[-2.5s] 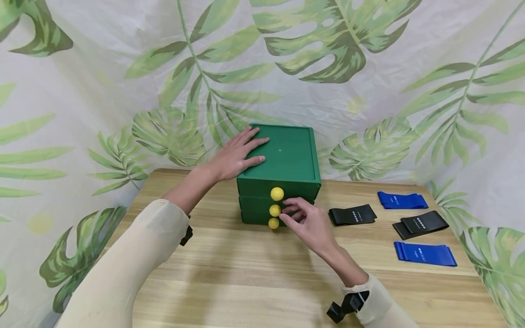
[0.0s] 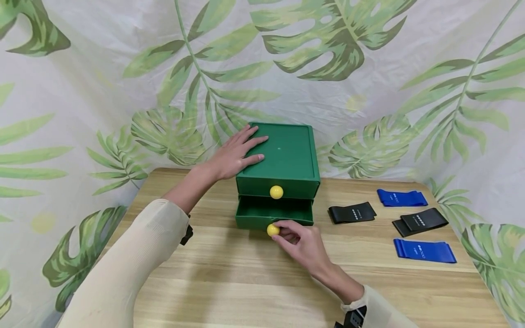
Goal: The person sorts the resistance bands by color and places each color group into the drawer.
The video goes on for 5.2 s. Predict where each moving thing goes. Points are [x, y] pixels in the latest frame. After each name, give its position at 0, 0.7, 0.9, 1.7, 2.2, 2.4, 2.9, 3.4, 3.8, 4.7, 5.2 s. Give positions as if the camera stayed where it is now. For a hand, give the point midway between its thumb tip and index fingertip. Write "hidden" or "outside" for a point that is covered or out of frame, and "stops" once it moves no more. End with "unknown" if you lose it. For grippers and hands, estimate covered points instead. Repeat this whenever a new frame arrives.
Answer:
green drawer with yellow knob: [273, 215] [274, 223] [274, 225] stops
right hand: [262, 232] [262, 246] [262, 250] [266, 261] [286, 253] [294, 248] [316, 237] [336, 219] [343, 212] [355, 208] [354, 208]

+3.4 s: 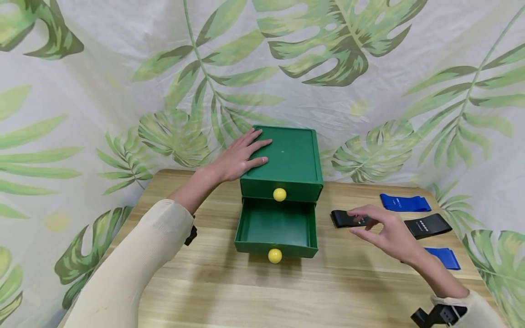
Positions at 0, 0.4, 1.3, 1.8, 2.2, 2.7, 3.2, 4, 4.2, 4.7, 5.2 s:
right hand: [339, 222] [346, 216] [358, 211] [357, 211] [356, 214] [355, 214] [352, 215] [350, 212] [350, 211] [349, 207] [349, 202]

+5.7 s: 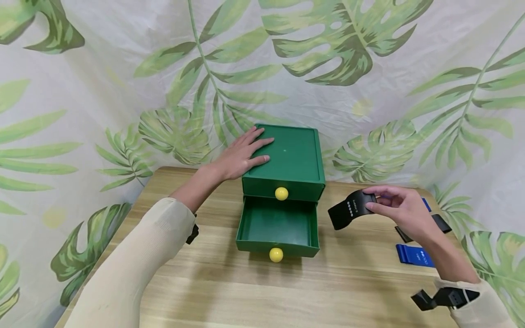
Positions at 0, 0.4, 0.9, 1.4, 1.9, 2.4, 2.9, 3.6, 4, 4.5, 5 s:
black resistance band: [351, 209] [350, 206] [336, 204] [311, 206] [289, 209] [268, 215] [260, 218] [270, 226] [275, 225] [281, 231] [281, 231]
right hand: [354, 199] [355, 196] [340, 195] [315, 199] [291, 203] [268, 209] [258, 215] [272, 221] [279, 220] [287, 217] [306, 211]

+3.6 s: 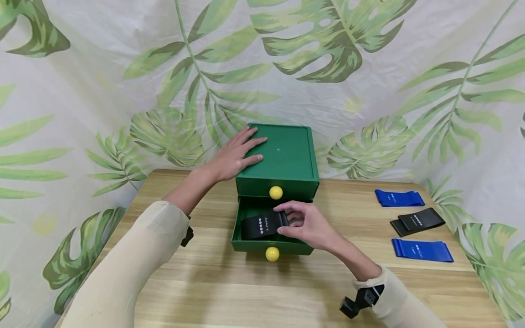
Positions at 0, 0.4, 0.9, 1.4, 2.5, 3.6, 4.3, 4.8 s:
black resistance band: [265, 225] [270, 225] [276, 230] stops
right hand: [266, 221] [273, 219] [282, 216] [300, 209] [346, 207] [393, 211] [407, 215] [412, 219]

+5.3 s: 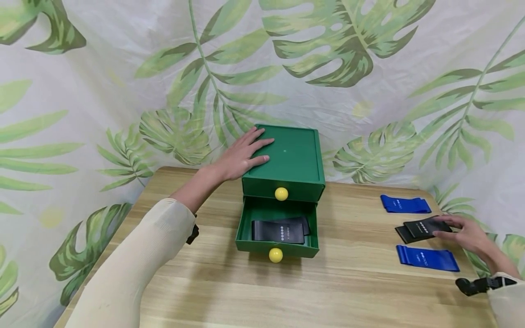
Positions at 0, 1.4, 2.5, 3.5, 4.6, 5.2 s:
black resistance band: [423, 229] [419, 227] [409, 214] [389, 201] [364, 197] [338, 195]
right hand: [419, 225] [419, 219] [407, 203] [391, 195] [369, 191] [342, 188]

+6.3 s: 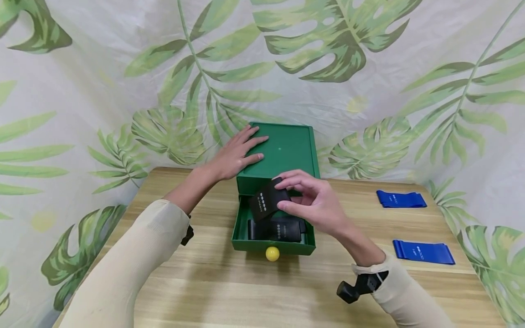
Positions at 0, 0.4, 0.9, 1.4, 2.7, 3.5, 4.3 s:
black resistance band: [268, 200] [257, 210] [273, 222] [279, 223] [284, 222] stops
right hand: [269, 197] [259, 206] [270, 217] [277, 218] [291, 216] [269, 254] [265, 260]

